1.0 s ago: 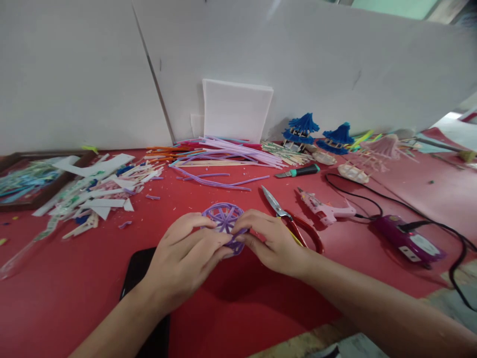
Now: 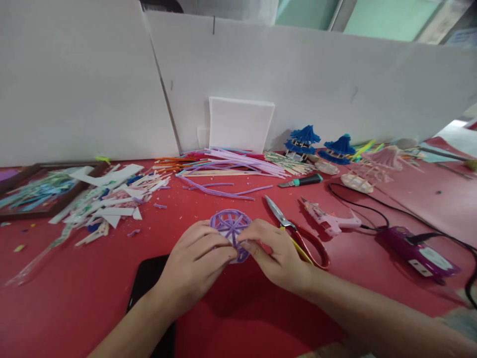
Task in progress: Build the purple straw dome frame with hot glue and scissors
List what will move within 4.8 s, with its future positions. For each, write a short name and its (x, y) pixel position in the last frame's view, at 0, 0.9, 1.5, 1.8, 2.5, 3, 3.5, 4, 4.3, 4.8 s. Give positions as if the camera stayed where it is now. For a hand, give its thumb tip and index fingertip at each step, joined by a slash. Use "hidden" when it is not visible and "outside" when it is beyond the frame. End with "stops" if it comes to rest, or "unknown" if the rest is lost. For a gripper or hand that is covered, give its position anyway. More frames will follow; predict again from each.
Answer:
pink hot glue gun: (326, 220) (326, 220) (326, 220) (326, 220) (326, 220) (337, 215) (300, 261) (300, 260) (302, 259) (299, 255)
short purple straw piece: (238, 247) hidden hidden hidden hidden hidden (243, 245) (245, 244) (248, 244) (238, 245)
left hand: (230, 250)/(236, 257) (234, 253)/(232, 260) (234, 255)/(241, 261) (233, 255)/(243, 262) (229, 249)/(242, 252) (232, 249)/(241, 246) (233, 249)/(238, 242) (238, 248)/(245, 240) (239, 247)/(248, 243) (230, 242)/(233, 236)
right hand: (246, 240)/(237, 244) (250, 245)/(246, 249) (245, 246)/(241, 249) (244, 245)/(242, 249) (323, 206)/(308, 197) (333, 219)/(324, 213) (295, 259)/(285, 247) (299, 259)/(290, 250) (300, 258)/(290, 248) (295, 255)/(290, 255)

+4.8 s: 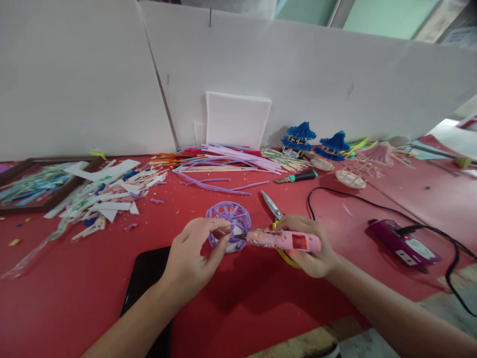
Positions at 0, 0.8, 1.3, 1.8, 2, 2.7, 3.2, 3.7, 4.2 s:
pink hot glue gun: (287, 241) (279, 236) (285, 233) (293, 226) (297, 225) (306, 207) (312, 214) stops
right hand: (287, 246)/(283, 246) (283, 241)/(285, 245) (289, 237)/(303, 243) (298, 234)/(309, 238) (300, 230)/(309, 235) (309, 216)/(298, 207) (294, 217)/(282, 210) (251, 228)/(239, 233) (261, 224)/(244, 235)

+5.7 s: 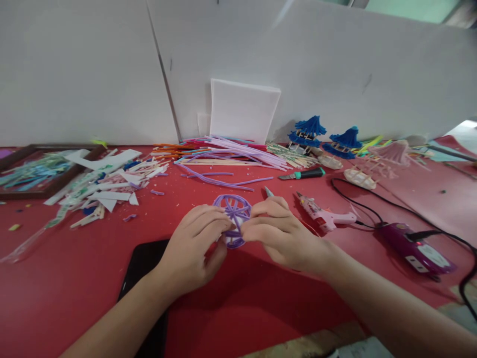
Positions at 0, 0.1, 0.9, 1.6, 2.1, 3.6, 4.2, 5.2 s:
left hand: (223, 238)/(235, 230) (226, 240)/(234, 231) (227, 238)/(223, 224) (222, 234)/(223, 232) (229, 236)/(224, 234) (223, 231)/(231, 235) (225, 233)/(229, 229) (226, 233)/(229, 234)
right hand: (259, 226)/(245, 242) (258, 222)/(244, 237) (237, 225)/(212, 212) (240, 226)/(211, 210) (245, 226)/(227, 221) (250, 230)/(243, 227) (244, 233)/(238, 235) (245, 236)/(237, 238)

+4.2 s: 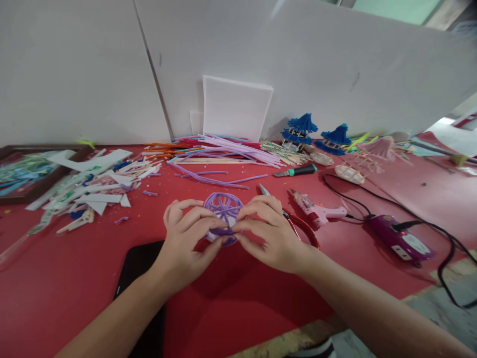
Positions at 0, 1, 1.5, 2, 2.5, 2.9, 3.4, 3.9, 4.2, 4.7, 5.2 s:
short purple straw piece: (223, 232) (228, 235) (234, 231) hidden hidden hidden hidden hidden hidden hidden hidden
left hand: (221, 232)/(224, 228) (222, 232)/(224, 233) (221, 231)/(227, 236) (219, 233)/(230, 237) (222, 232)/(227, 234) (211, 231)/(220, 235) (214, 229)/(217, 227) (215, 230)/(218, 228) (215, 231)/(218, 231) (219, 237)/(224, 234) (219, 237)/(222, 240)
right hand: (240, 232)/(234, 233) (241, 234)/(233, 236) (246, 223)/(241, 218) (253, 208)/(250, 219) (244, 226)/(233, 228) (244, 230)/(236, 220) (248, 229)/(240, 229) (244, 229)/(238, 230) (245, 225)/(239, 223) (233, 234)/(232, 240) (231, 238)/(233, 247)

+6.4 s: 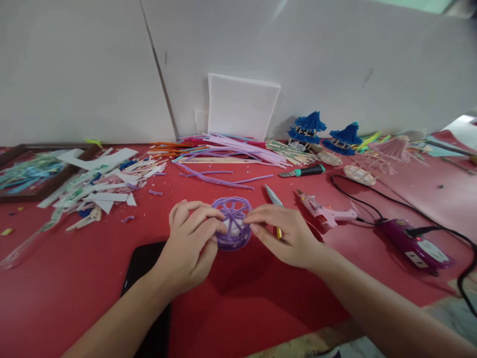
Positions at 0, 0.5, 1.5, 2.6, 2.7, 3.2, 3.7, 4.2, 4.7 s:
purple straw dome frame: (232, 223) (232, 223) (232, 223) (229, 223) (228, 224) (216, 242) (240, 229) (247, 233) (246, 235)
left hand: (210, 234)/(225, 235) (224, 236)/(225, 236) (221, 238)/(222, 238) (229, 239)/(224, 230) (230, 240)/(225, 228) (207, 212)/(206, 197) (220, 218)/(219, 208) (234, 233)/(233, 226) (231, 230)/(230, 229)
right hand: (254, 228)/(241, 227) (248, 223)/(259, 233) (243, 228)/(246, 230) (252, 224)/(242, 237) (253, 226)/(246, 238) (243, 239)/(241, 242) (246, 204)/(239, 204) (246, 204)/(247, 203) (243, 207)/(246, 206)

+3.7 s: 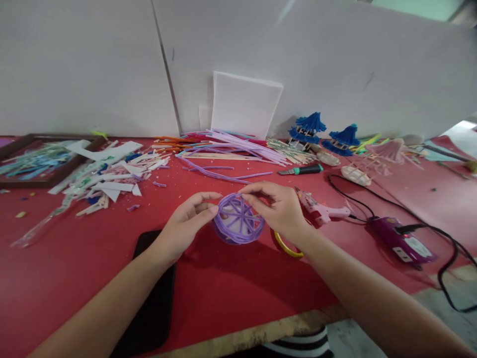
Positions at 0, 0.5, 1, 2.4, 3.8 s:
purple straw dome frame: (238, 218) (245, 222) (244, 223) (235, 227) (235, 229)
left hand: (221, 207)/(220, 200) (233, 221)/(232, 216) (231, 218)/(229, 218) (228, 222)/(228, 224) (226, 226)/(225, 228)
right hand: (245, 196)/(238, 195) (245, 196)/(246, 195) (242, 198)/(245, 197) (238, 222)/(239, 226) (238, 219)/(238, 219)

